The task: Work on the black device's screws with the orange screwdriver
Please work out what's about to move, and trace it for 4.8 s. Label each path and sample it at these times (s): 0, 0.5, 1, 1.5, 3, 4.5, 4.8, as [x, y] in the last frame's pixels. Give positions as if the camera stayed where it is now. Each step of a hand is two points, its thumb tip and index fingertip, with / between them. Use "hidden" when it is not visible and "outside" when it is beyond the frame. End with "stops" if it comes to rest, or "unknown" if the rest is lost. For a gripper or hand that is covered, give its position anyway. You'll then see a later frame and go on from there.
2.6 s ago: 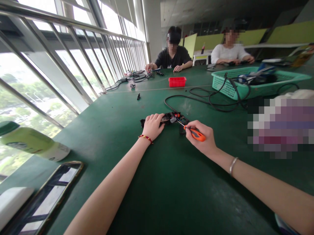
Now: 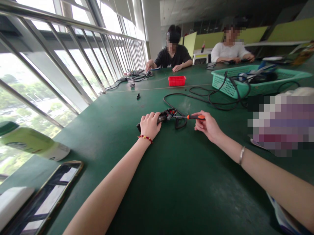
right hand: [200, 111]/[194, 115] [202, 109]/[198, 115] [200, 114]/[199, 114] [199, 112]/[196, 114] [196, 116]/[198, 114] [199, 116]/[200, 114] [199, 115]/[198, 115]

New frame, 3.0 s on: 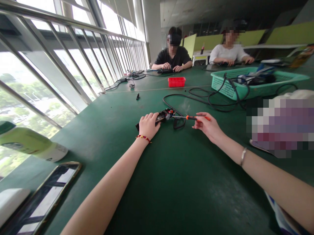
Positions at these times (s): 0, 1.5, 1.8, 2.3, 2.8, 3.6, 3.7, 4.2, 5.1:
right hand: [196, 117]/[198, 115] [199, 117]/[200, 115] [199, 116]/[198, 116] [197, 117]/[196, 117] [197, 117]/[196, 117] [196, 116]/[195, 119] [197, 116]/[194, 120] [192, 120]/[191, 119] [193, 120]/[197, 114]

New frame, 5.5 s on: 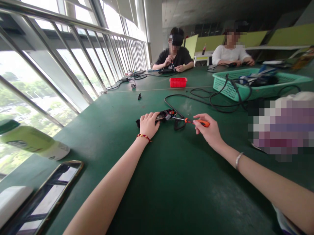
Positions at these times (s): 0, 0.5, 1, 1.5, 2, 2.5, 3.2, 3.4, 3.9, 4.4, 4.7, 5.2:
orange and black screwdriver: [192, 121] [193, 122] [191, 123] [190, 124] [188, 127] [188, 124] [186, 129] stops
right hand: [194, 121]/[195, 119] [195, 123]/[191, 122] [193, 124]/[189, 123] [191, 124]/[188, 123] [190, 129]/[189, 121] [194, 125]/[190, 121] [187, 134]/[185, 126] [188, 135]/[186, 125] [189, 129]/[188, 123] [187, 131]/[188, 124] [186, 133]/[187, 127] [185, 133]/[186, 124]

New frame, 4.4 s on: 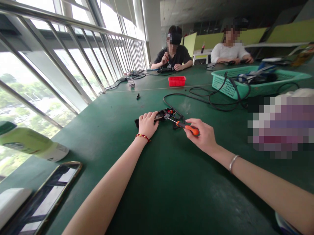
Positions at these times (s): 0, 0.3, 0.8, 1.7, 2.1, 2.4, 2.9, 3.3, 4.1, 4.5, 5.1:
orange and black screwdriver: [186, 127] [185, 128] [184, 128] [185, 128] [185, 128] [185, 125] [185, 125] [185, 125] [180, 137] stops
black corded device: [156, 117] [157, 117] [156, 117] [156, 116] [157, 116] [157, 116] [156, 117] [156, 117] [157, 117] [157, 118] [122, 117]
left hand: [158, 121]/[158, 113] [158, 121]/[158, 113] [158, 121]/[158, 113] [157, 121]/[158, 113] [157, 121]/[158, 113] [157, 121]/[158, 113] [157, 121]/[158, 113] [157, 121]/[158, 113] [158, 120]/[157, 111] [159, 121]/[156, 115] [126, 117]/[124, 114]
right hand: [186, 130]/[187, 123] [185, 132]/[185, 125] [184, 132]/[185, 123] [183, 133]/[183, 125] [183, 133]/[182, 124] [186, 132]/[183, 122] [185, 132]/[183, 123] [185, 131]/[184, 123] [177, 145]/[174, 136] [177, 146]/[175, 138] [179, 145]/[175, 140]

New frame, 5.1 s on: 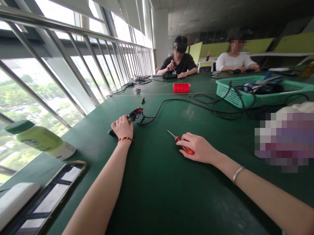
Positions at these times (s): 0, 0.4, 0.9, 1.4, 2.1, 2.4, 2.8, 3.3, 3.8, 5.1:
orange and black screwdriver: [182, 144] [182, 144] [187, 143] [188, 155] [187, 156] [187, 156] [187, 156] [189, 152] [189, 169] [186, 166]
black corded device: [127, 121] [117, 122] [151, 120] [167, 123] stops
left hand: [131, 121]/[129, 118] [119, 122]/[118, 118] [151, 122]/[153, 117] [166, 125]/[166, 118] [137, 124]/[142, 121] [133, 127]/[136, 128] [163, 140]/[165, 141] [173, 138]/[174, 138] [171, 134]/[173, 136] [167, 127]/[170, 127]
right hand: [181, 151]/[178, 147] [182, 151]/[178, 147] [185, 147]/[184, 146] [180, 157]/[188, 155] [180, 158]/[187, 156] [179, 159]/[187, 155] [179, 159]/[187, 155] [182, 152]/[188, 151] [180, 169]/[184, 165] [178, 171]/[181, 168]

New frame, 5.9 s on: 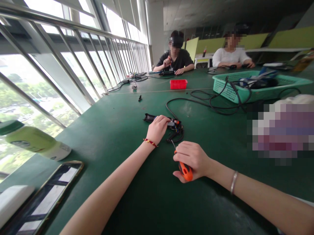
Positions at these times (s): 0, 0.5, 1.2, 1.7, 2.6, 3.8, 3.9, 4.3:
orange and black screwdriver: [183, 165] [183, 167] [185, 165] [185, 163] [181, 167] [186, 148] [187, 144] [205, 126]
left hand: [167, 122]/[171, 123] [168, 123]/[171, 123] [169, 133]/[170, 133] [169, 126]/[170, 126] [173, 126]/[173, 126] [158, 124]/[160, 115] [158, 123]/[159, 115] [155, 122]/[157, 115]
right hand: [174, 173]/[178, 165] [174, 173]/[178, 166] [176, 171]/[178, 164] [176, 168]/[177, 161] [172, 175]/[171, 162] [181, 149]/[180, 146] [182, 145]/[181, 143] [200, 123]/[199, 127]

